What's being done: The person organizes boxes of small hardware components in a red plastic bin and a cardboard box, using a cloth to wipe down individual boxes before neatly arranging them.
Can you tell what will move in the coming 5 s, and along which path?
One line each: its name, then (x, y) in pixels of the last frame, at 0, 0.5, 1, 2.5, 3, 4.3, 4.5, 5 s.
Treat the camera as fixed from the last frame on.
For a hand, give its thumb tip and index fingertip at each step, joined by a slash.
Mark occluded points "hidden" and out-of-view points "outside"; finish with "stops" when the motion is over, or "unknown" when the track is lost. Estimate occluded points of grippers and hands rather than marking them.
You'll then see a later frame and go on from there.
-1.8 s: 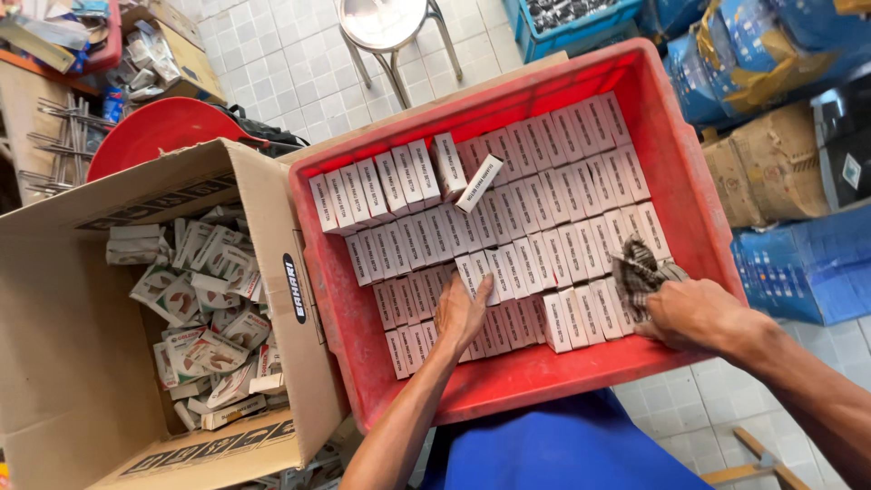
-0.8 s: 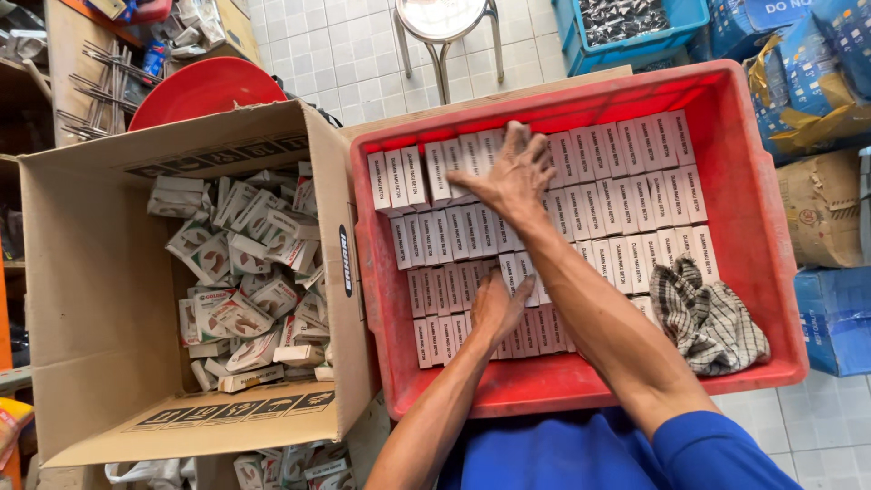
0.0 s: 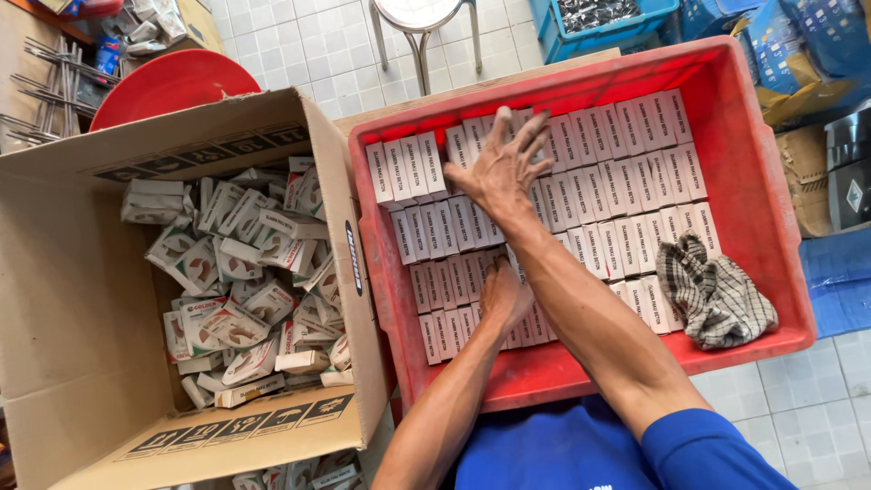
bunch of small white boxes: (490, 147) (504, 154) (473, 284) (489, 276) stops
pair of small white boxes: (423, 165) (423, 165) (423, 165) (423, 165) (432, 170) (464, 174) (458, 239) (432, 292)
left hand: (534, 285)/(505, 267) (527, 276)/(515, 278) (448, 273)/(468, 275) (454, 284)/(446, 280) (455, 287)/(444, 278) (496, 319)/(432, 276) (493, 313)/(440, 282) (478, 302)/(448, 305)
right hand: (447, 177)/(505, 119) (481, 184)/(542, 116) (457, 316)/(497, 246) (453, 255)/(432, 208) (440, 211)/(429, 163) (460, 216)/(444, 155) (464, 262)/(443, 210) (417, 313)/(406, 274)

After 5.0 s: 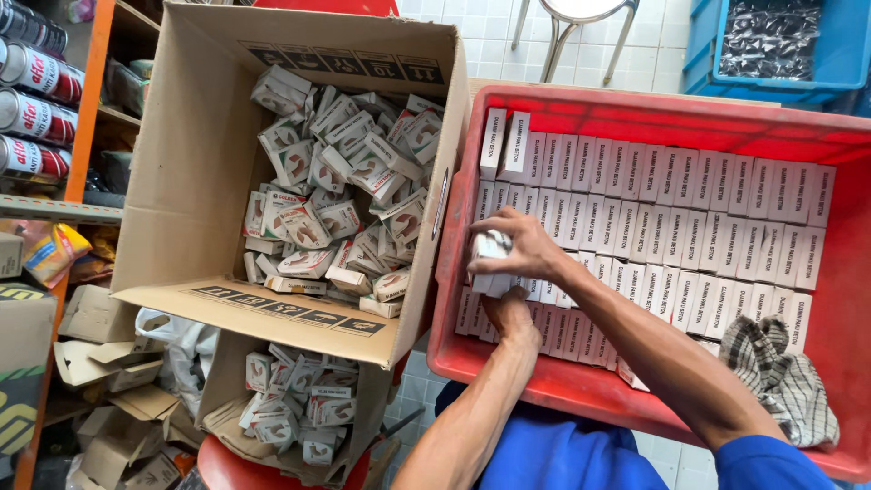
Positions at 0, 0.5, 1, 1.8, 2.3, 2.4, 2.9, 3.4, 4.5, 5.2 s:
pair of small white boxes: (505, 142) (505, 142) (505, 142) (505, 142) (505, 142) (505, 142) (505, 142) (505, 142) (505, 142) (560, 212)
left hand: (529, 291)/(497, 283) (479, 290)/(496, 289) (470, 274)/(472, 282) (482, 271)/(483, 280) (483, 273)/(473, 290) (484, 271)/(471, 293) (485, 276)/(483, 290) (502, 281)/(501, 299) (647, 374)/(615, 348) (522, 328)/(518, 308)
right hand: (474, 274)/(475, 237) (467, 291)/(461, 260) (487, 288)/(480, 252) (489, 288)/(475, 249) (532, 307)/(524, 255) (545, 313)/(541, 251) (593, 336)/(603, 256) (627, 334)/(646, 252) (557, 221)/(569, 172) (547, 221)/(570, 172)

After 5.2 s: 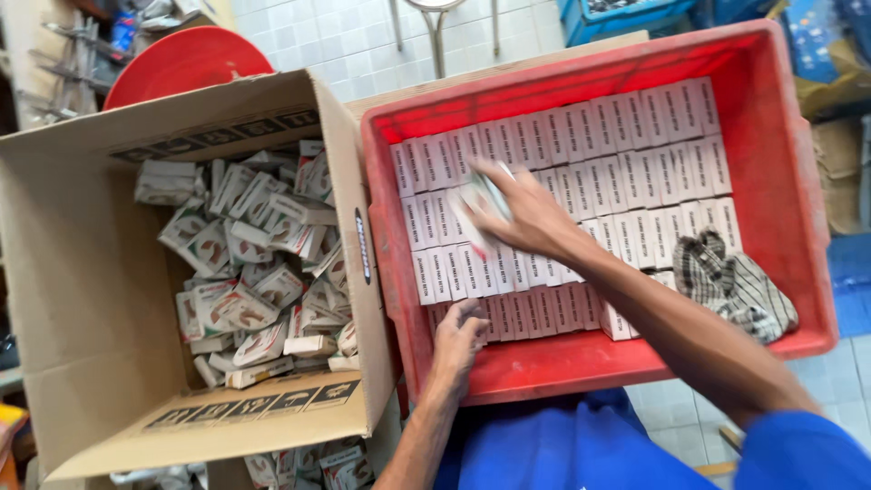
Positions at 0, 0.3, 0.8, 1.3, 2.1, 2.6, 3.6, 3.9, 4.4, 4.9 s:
checkered cloth: (731, 287) (731, 287) (731, 287) (712, 280) (614, 148) (565, 131) (669, 150) (604, 218) (443, 294) (352, 369)
pair of small white boxes: (480, 211) (594, 302) (592, 300) (593, 311) stops
left hand: (490, 329)/(482, 309) (580, 311)/(583, 319) (600, 334)/(570, 328) (611, 325)/(558, 324) (575, 249)/(524, 196) (501, 216)/(441, 179) (416, 239)/(408, 224) (237, 287)/(251, 317) (286, 290)/(286, 296) (360, 350)/(425, 297)
right hand: (470, 226)/(475, 171) (586, 329)/(588, 284) (599, 335)/(607, 328) (711, 313)/(685, 289) (597, 199)/(596, 168) (543, 191)/(553, 152) (657, 198)/(659, 174) (604, 250)/(604, 225) (472, 322)/(461, 289) (395, 408)/(404, 341)

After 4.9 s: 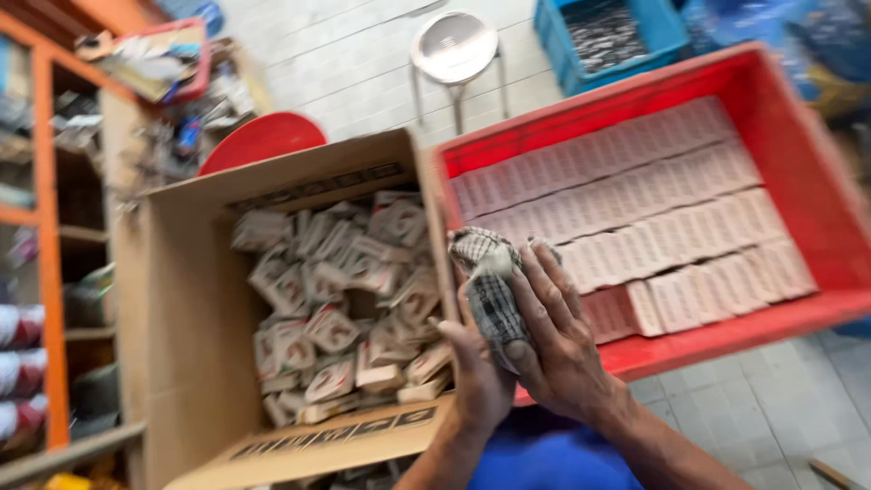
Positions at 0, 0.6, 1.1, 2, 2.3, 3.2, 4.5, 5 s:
checkered cloth: (495, 289) (704, 396) (817, 442) (741, 392) (676, 373) (735, 197) (715, 177) (715, 177)
small white printed box: hidden (771, 349) outside (759, 448) (699, 385) (603, 313) (604, 320) (624, 313)
left hand: (461, 327)/(507, 281) (720, 334)/(777, 338) outside/(860, 373) (778, 405)/(771, 406) (704, 342)/(715, 367) (612, 309)/(592, 289) (628, 327)/(609, 330) (652, 310)/(608, 309)
right hand: (510, 359)/(511, 296) (807, 458)/(796, 423) outside outside (787, 427)/(785, 380) (753, 218)/(797, 183) (695, 334)/(674, 310) (674, 310)/(670, 298)

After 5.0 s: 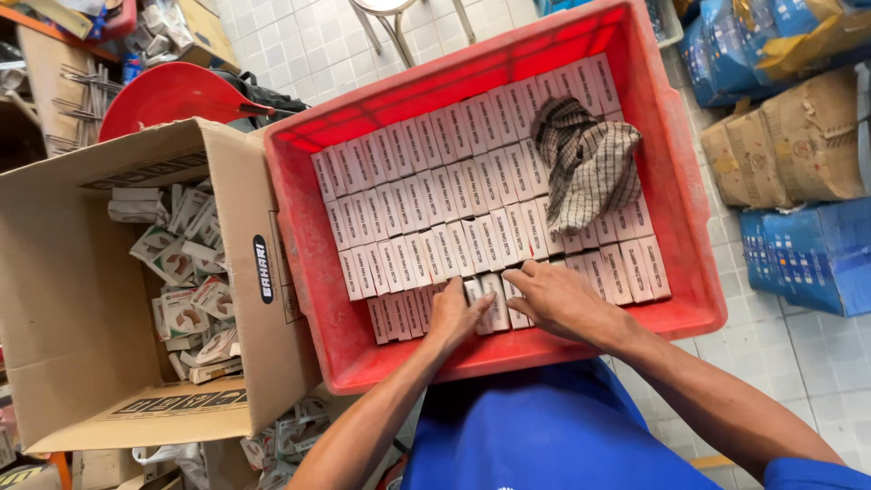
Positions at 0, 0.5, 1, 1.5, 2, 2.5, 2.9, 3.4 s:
small white printed box: (476, 305) (478, 305) (485, 303) (488, 301) (486, 305) (499, 297) (493, 305) (497, 308)
left hand: (497, 305)/(468, 297) (489, 320)/(473, 296) (497, 315)/(474, 302) (499, 300)/(486, 312) (498, 299)/(476, 302) (505, 292)/(488, 293) (497, 299)/(482, 297) (496, 304)/(489, 306)
right hand: (509, 311)/(516, 295) (513, 313)/(519, 299) (567, 299)/(571, 287) (563, 301)/(559, 283) (490, 273)/(468, 225) (446, 264)/(423, 214) (353, 268)/(344, 217) (319, 257)/(317, 201)

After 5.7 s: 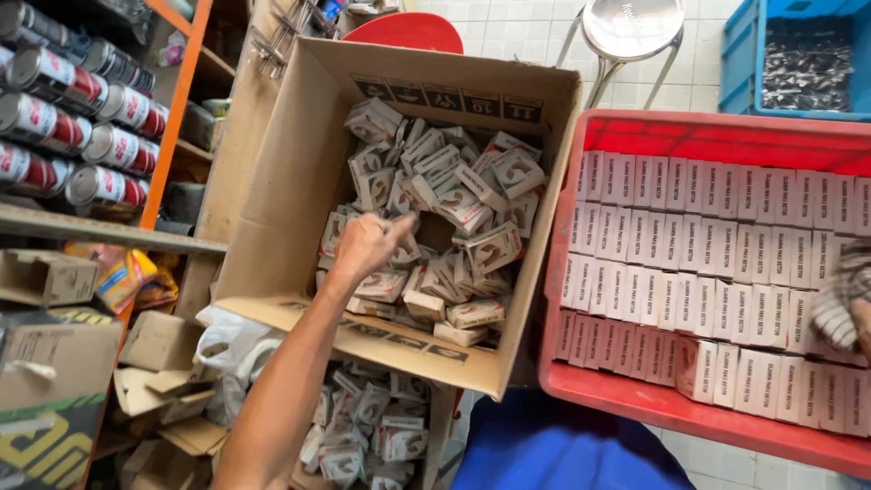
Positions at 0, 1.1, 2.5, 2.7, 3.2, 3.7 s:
checkered cloth: (844, 302) (544, 340) outside outside outside outside
left hand: (418, 231)/(400, 262) (579, 365)/(616, 318) outside outside outside (768, 488)/(792, 463)
right hand: (840, 288)/(818, 310) (560, 444)/(575, 378) outside outside outside outside

